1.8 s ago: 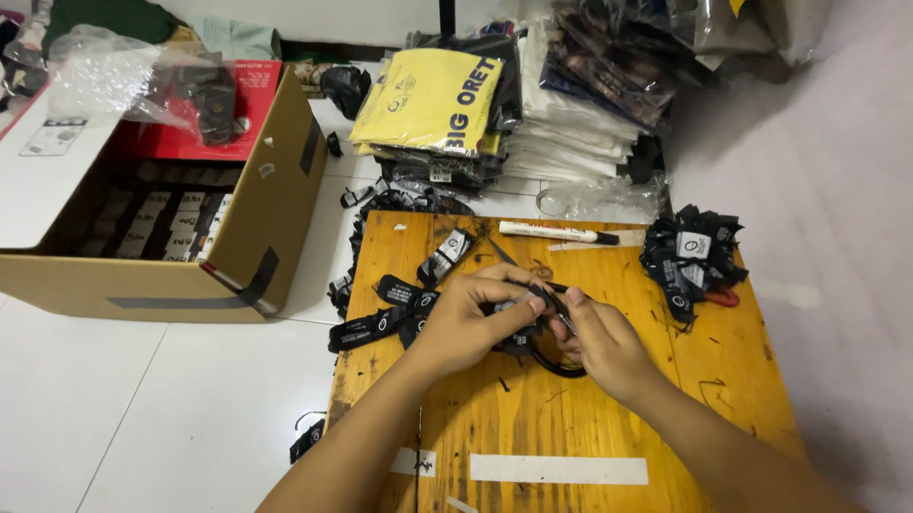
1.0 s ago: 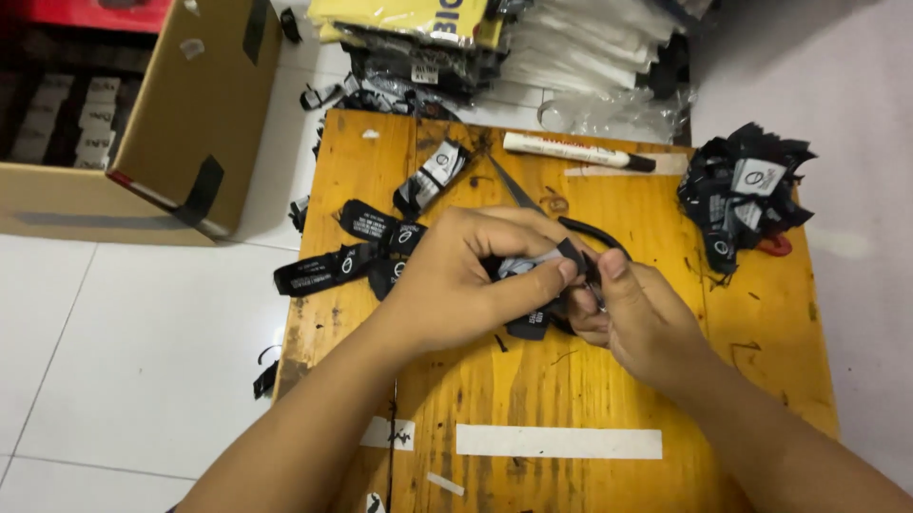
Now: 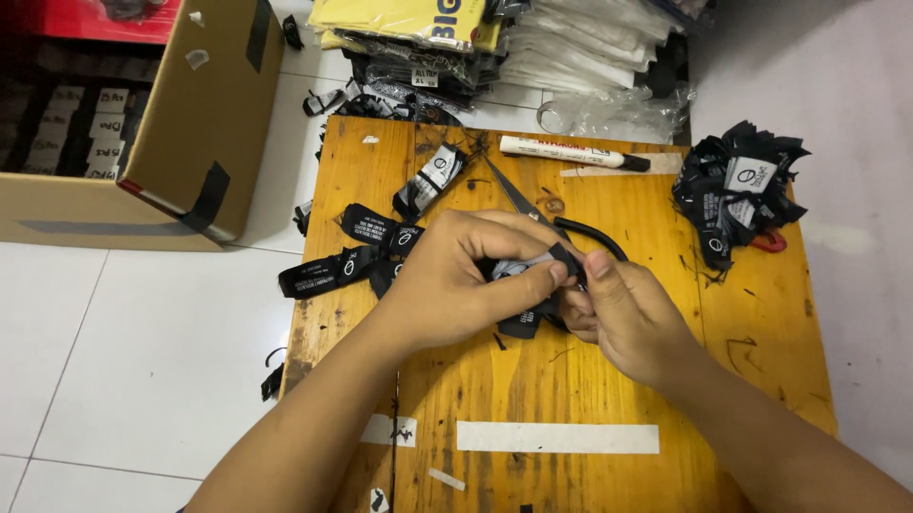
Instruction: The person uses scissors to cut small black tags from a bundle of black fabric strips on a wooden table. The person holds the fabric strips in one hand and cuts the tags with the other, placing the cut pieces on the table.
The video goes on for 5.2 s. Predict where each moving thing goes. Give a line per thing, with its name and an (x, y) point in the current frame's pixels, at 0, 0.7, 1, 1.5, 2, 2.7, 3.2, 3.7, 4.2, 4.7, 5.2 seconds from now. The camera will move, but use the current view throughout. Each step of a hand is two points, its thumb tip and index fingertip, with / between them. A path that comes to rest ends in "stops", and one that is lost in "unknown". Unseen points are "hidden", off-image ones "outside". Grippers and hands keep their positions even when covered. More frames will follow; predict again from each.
bundle of black fabric labels: (526, 285) (524, 288) (525, 286) (525, 287) (527, 287) (529, 287) (532, 289) (531, 290) (532, 291) (532, 292) (547, 282)
small thread snips: (583, 284) (579, 284) (579, 283) (579, 283) (579, 283) (578, 282) (580, 283) (579, 284) (582, 283) (579, 279) (663, 271)
left hand: (560, 276)/(572, 277) (561, 277)/(572, 279) (560, 280)/(575, 280) (560, 279)/(575, 278) (561, 282)/(576, 282) (563, 283)/(577, 279) (571, 286)/(582, 286) (570, 288)/(580, 285) (574, 285)/(585, 285) (574, 289)/(584, 286) (585, 271)/(584, 277)
right hand: (593, 257)/(572, 308) (591, 257)/(571, 308) (593, 250)/(558, 302) (594, 247)/(562, 309) (593, 251)/(561, 309) (591, 250)/(561, 309) (594, 245)/(577, 318) (592, 245)/(576, 318) (599, 242)/(571, 309) (599, 247)/(567, 310) (574, 273)/(591, 236)

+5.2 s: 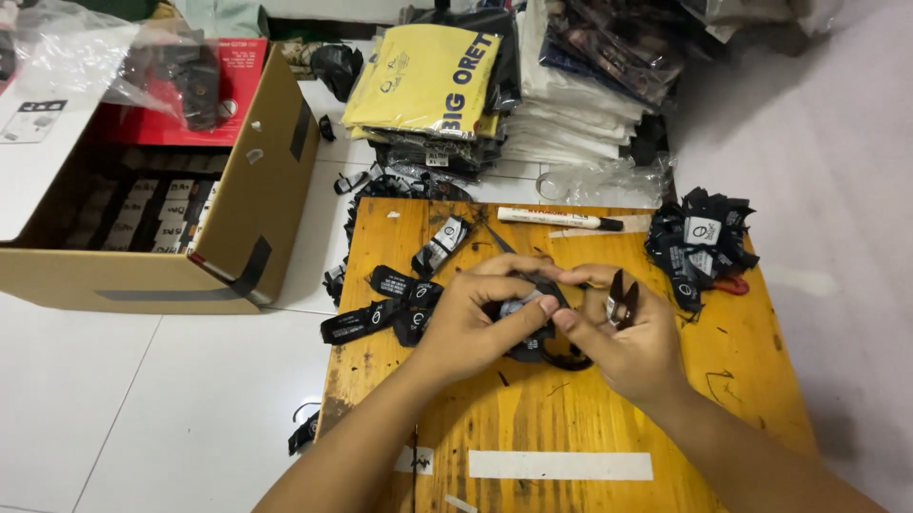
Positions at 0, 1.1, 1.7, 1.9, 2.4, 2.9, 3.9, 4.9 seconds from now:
bundle of black fabric labels: (529, 315) (527, 302) (539, 297) (547, 304) (549, 312) (555, 313) (545, 312) (540, 311)
small thread snips: (621, 305) (610, 299) (625, 300) (628, 305) (640, 300) (647, 279) (621, 312) (618, 341)
left hand: (557, 305)/(556, 310) (547, 302)/(541, 248) (521, 273)/(536, 248) (525, 287)/(551, 270) (546, 300)/(550, 267) (552, 299)/(542, 229) (538, 298)/(540, 280) (535, 295)/(547, 272)
right hand: (553, 310)/(564, 281) (546, 309)/(564, 296) (559, 297)/(567, 290) (566, 294)/(570, 291) (598, 283)/(590, 307) (599, 262)/(596, 268) (553, 318)/(560, 292) (564, 325)/(560, 306)

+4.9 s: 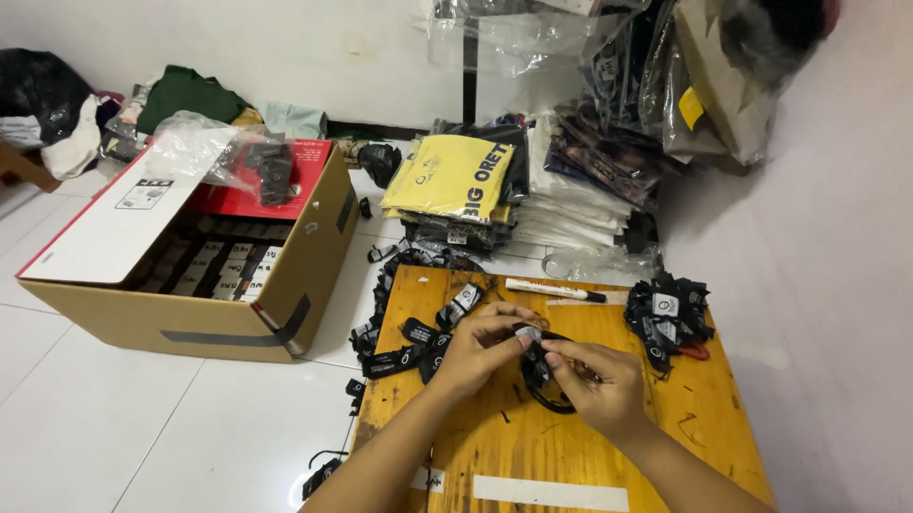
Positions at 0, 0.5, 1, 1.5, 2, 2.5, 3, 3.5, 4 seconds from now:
bundle of black fabric labels: (532, 349) (537, 367) (550, 421) (537, 454) outside outside outside outside outside
small thread snips: (586, 372) (583, 376) (595, 448) (646, 450) (553, 483) (526, 503) (543, 511) (532, 478) outside
left hand: (529, 338)/(538, 322) (530, 355)/(536, 353) (555, 399)/(560, 397) (541, 430)/(552, 423) outside outside outside outside (460, 502)/(466, 509)
right hand: (549, 360)/(546, 345) (560, 361)/(573, 396) (572, 431)/(573, 463) (614, 428)/(605, 463) (508, 506)/(505, 481) outside outside (508, 496)/(503, 498) (504, 486)/outside

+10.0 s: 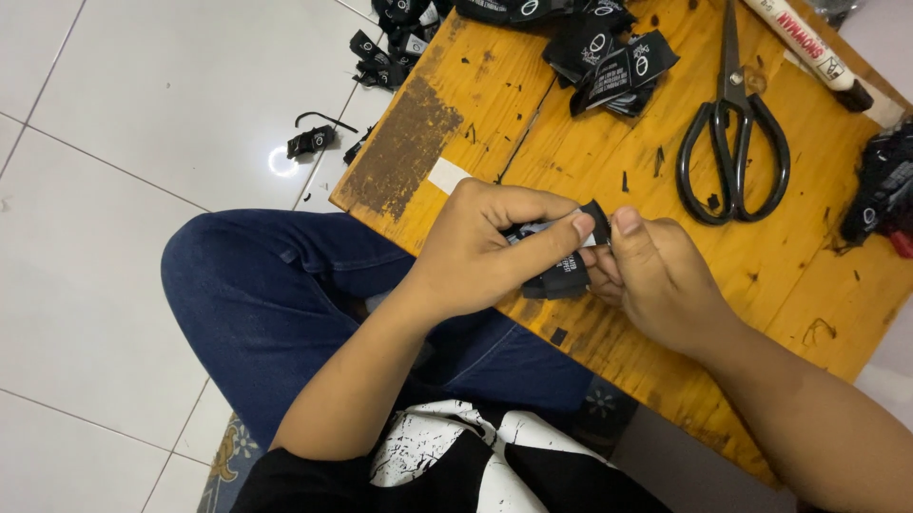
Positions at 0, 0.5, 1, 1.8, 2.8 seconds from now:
bundle of black fabric labels: (555, 254) (556, 253) (552, 248) (556, 245) (544, 271)
small thread snips: (609, 247) (610, 243) (607, 238) (631, 226) (627, 333)
left hand: (590, 221)/(609, 227) (591, 221)/(611, 223) (582, 209)/(602, 216) (585, 205)/(599, 224) (538, 199)/(612, 187)
right hand: (624, 208)/(614, 290) (620, 203)/(615, 286) (623, 205)/(611, 289) (669, 196)/(610, 267) (578, 282)/(557, 295)

